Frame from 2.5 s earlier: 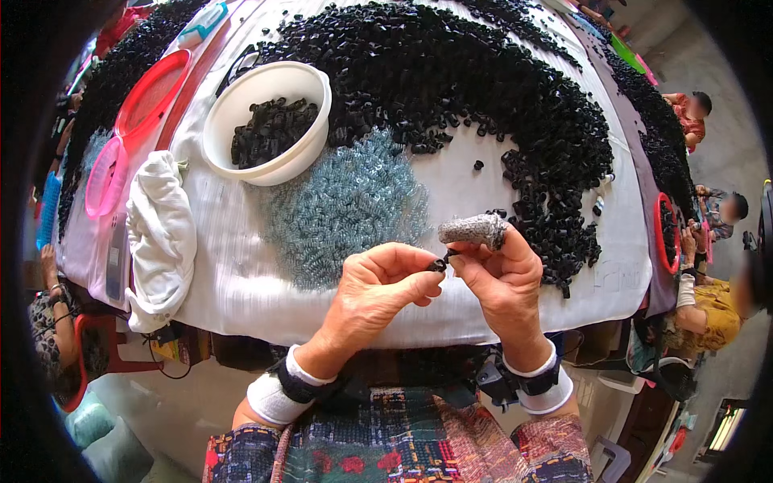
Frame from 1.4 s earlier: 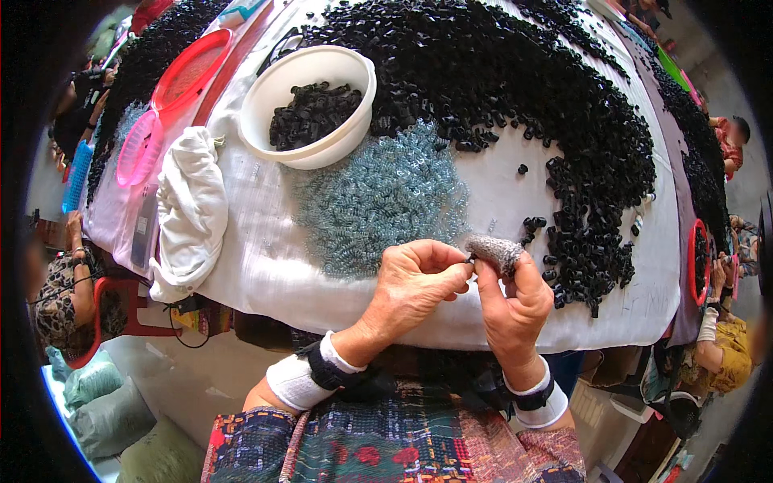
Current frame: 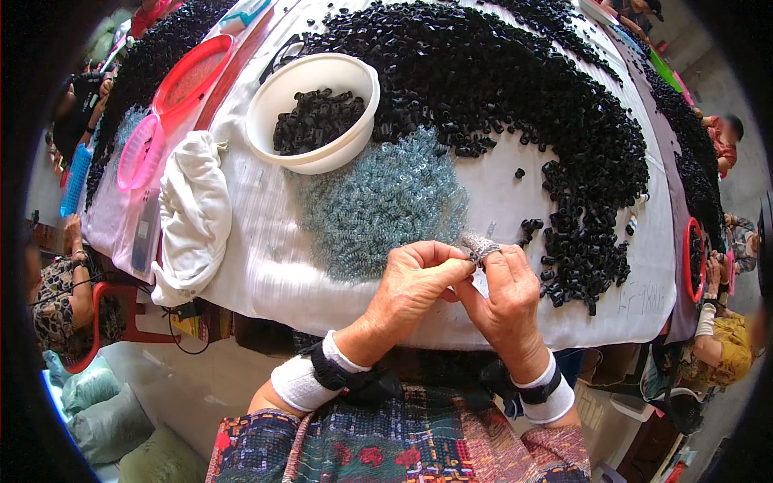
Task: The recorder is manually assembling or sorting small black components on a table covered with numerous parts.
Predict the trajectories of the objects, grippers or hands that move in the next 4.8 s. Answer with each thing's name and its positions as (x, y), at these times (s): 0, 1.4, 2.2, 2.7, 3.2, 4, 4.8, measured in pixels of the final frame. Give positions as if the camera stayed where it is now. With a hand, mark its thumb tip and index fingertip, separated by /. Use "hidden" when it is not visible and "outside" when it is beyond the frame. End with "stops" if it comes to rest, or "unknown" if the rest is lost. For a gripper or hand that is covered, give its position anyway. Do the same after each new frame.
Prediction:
black plastic housing: (471, 257) (472, 250) (472, 255) (469, 259) (446, 222) hidden hidden
left hand: (466, 261)/(469, 260) (466, 256)/(470, 253) (462, 260)/(465, 256) (463, 260)/(466, 260) (436, 228)/(446, 231) (285, 124)/(313, 112) (430, 227)/(441, 218)
right hand: (459, 274)/(481, 267) (458, 266)/(478, 260) (464, 268)/(484, 258) (460, 270)/(476, 261) (575, 238)/(590, 234) (536, 223)/(537, 197) (571, 224)/(594, 196)

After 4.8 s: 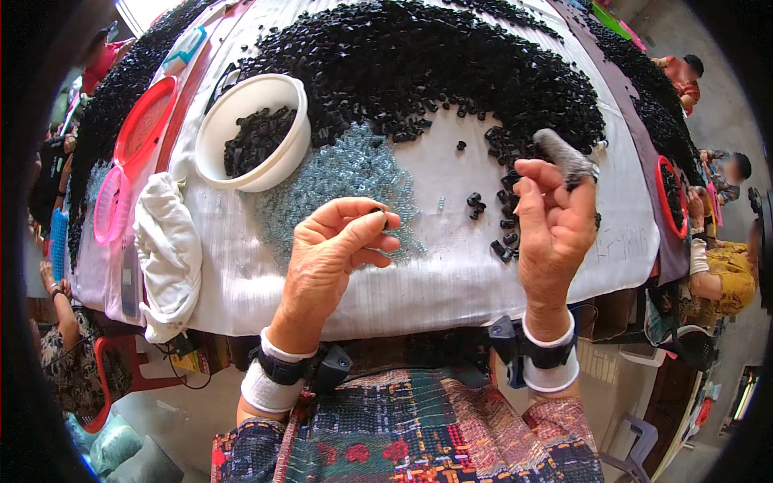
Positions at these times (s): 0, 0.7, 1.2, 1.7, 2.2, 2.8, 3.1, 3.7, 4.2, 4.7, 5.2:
black plastic housing: (382, 216) (392, 239) (416, 236) (411, 235) (395, 235) (394, 243) (396, 244) (431, 256) (430, 260) (424, 257) (424, 260)
small black plastic insert: hidden hidden hidden hidden hidden (473, 219) (467, 225) (445, 247) (434, 255) (427, 257) hidden
left hand: (374, 216)/(386, 206) (384, 247)/(391, 231) (413, 247)/(413, 234) (410, 246)/(407, 231) (389, 245)/(391, 233) (388, 253)/(391, 240) (390, 256)/(392, 242) (427, 267)/(426, 253) (430, 274)/(426, 259) (425, 267)/(424, 259) (419, 262)/(420, 259)
right hand: (517, 185)/(535, 151) (445, 212)/(444, 193) (425, 231)/(433, 192) (434, 235)/(432, 209) (509, 206)/(508, 199) (499, 214)/(499, 201) (486, 228)/(482, 209) (458, 250)/(454, 228) (449, 263)/(445, 243) (438, 271)/(436, 256) (416, 282)/(430, 248)

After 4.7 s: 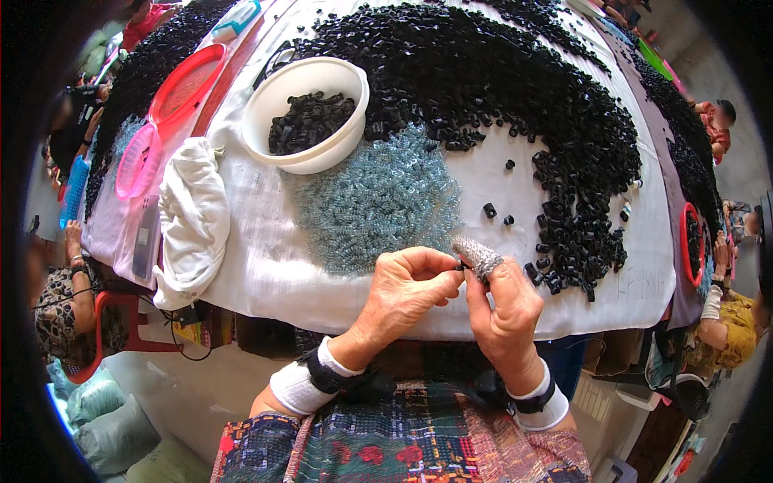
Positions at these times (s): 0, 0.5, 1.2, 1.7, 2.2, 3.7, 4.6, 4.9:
black plastic housing: (460, 266) (459, 269) (457, 271) (436, 244) (332, 125) hidden hidden hidden
black plastic housing: (489, 210) (489, 210) (489, 210) (489, 210) (489, 210) (414, 237) (422, 252) (440, 250)
left hand: (459, 275)/(459, 267) (454, 269)/(455, 267) (453, 269)/(452, 270) (432, 249)/(436, 250) (317, 125)/(338, 126) (410, 231)/(414, 223) (416, 256)/(419, 243) (437, 258)/(437, 248)
right hand: (472, 281)/(473, 266) (447, 289)/(468, 257) (449, 282)/(469, 277) (479, 276)/(496, 271) (523, 244)/(534, 233) (468, 265)/(473, 233) (507, 253)/(506, 242) (508, 254)/(512, 240)

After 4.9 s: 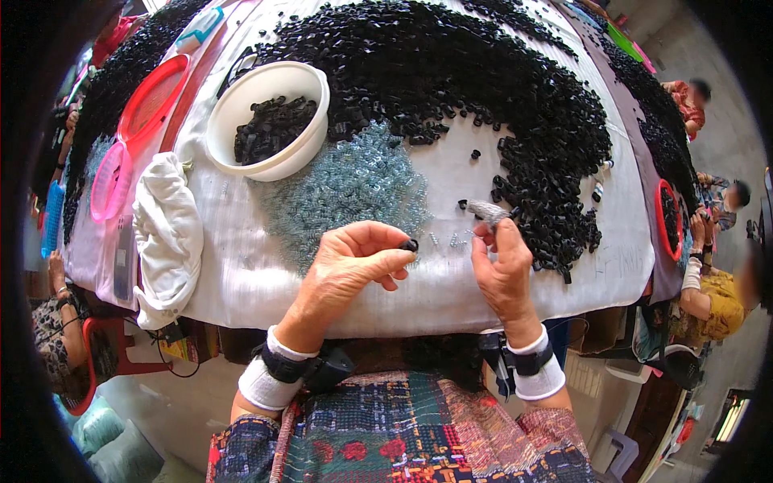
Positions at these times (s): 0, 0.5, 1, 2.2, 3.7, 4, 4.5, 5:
black plastic housing: (409, 245) (424, 249) (421, 254) (423, 258) (428, 250) (429, 247) (428, 241) (435, 246)
small black plastic insert: (463, 204) (463, 204) (463, 204) (463, 204) (434, 241) (435, 241) hidden hidden
left hand: (406, 254)/(406, 243) (425, 260)/(422, 244) (419, 262)/(421, 250) (417, 265)/(419, 252) (428, 261)/(424, 247) (427, 255)/(425, 247) (420, 247)/(422, 245) (428, 256)/(427, 254)
right hand: (478, 243)/(481, 228) (444, 260)/(437, 235) (438, 259)/(436, 229) (480, 204)/(480, 190) (443, 245)/(448, 224) (444, 252)/(443, 231) (418, 269)/(439, 218) (422, 263)/(437, 241)

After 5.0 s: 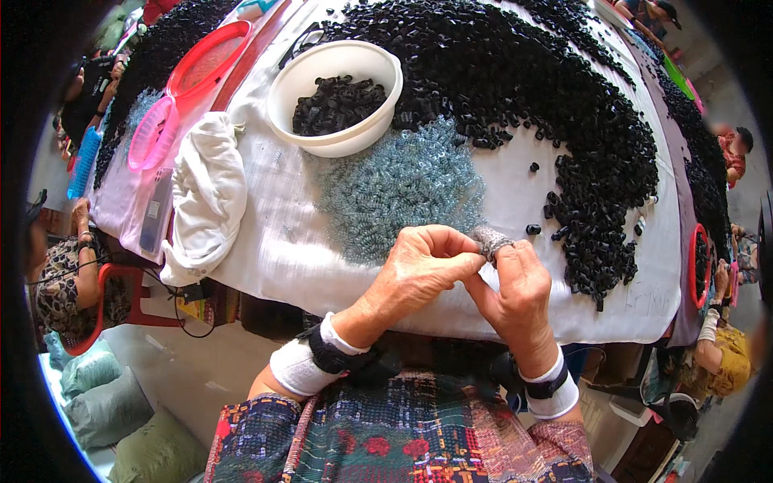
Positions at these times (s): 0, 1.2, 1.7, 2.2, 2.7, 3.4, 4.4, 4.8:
black plastic housing: (482, 251) (349, 108) hidden hidden hidden hidden hidden hidden
black plastic housing: (533, 229) (529, 230) (515, 227) (494, 228) (462, 229) (489, 254) (477, 247) (471, 237)
left hand: (479, 261)/(477, 258) (330, 106)/(357, 107) (403, 142)/(420, 140) (481, 235)/(487, 221) (452, 226)/(463, 219) (484, 261)/(485, 244) (476, 256)/(476, 242) (468, 248)/(471, 236)
right hand: (470, 267)/(490, 247) (537, 239)/(541, 221) (516, 242)/(535, 204) (502, 243)/(515, 199) (511, 261)/(516, 242) (511, 261)/(511, 240) (494, 255)/(495, 230) (560, 183)/(562, 168)

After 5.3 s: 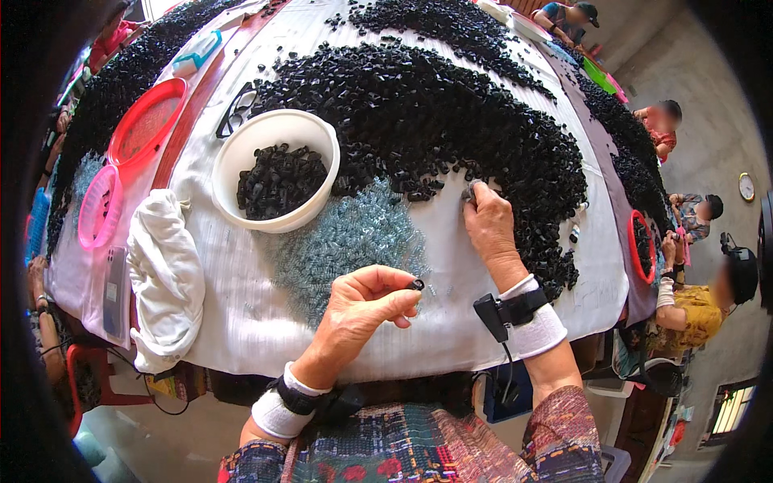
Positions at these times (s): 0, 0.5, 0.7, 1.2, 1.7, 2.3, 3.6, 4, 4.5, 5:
black plastic housing: (418, 285) (424, 288) (428, 292) (433, 300) (434, 294) (433, 300) (370, 246) hidden hidden hidden
small black plastic insert: (466, 197) (445, 259) (442, 283) (440, 296) (436, 291) hidden hidden hidden hidden hidden
left hand: (413, 295)/(413, 283) (422, 299)/(420, 288) (426, 302)/(424, 291) (435, 308)/(430, 298) (431, 302)/(430, 297) (426, 303)/(426, 301) (356, 246)/(368, 245) (247, 170)/(262, 167) (268, 202)/(280, 192) (399, 282)/(399, 277)
right hand: (471, 203)/(473, 191) (452, 263)/(447, 243) (449, 285)/(448, 267) (449, 298)/(450, 284) (445, 298)/(446, 283) (416, 321)/(437, 303) (479, 277)/(493, 260) (494, 249)/(494, 236) (508, 257)/(507, 244) (486, 276)/(492, 249)

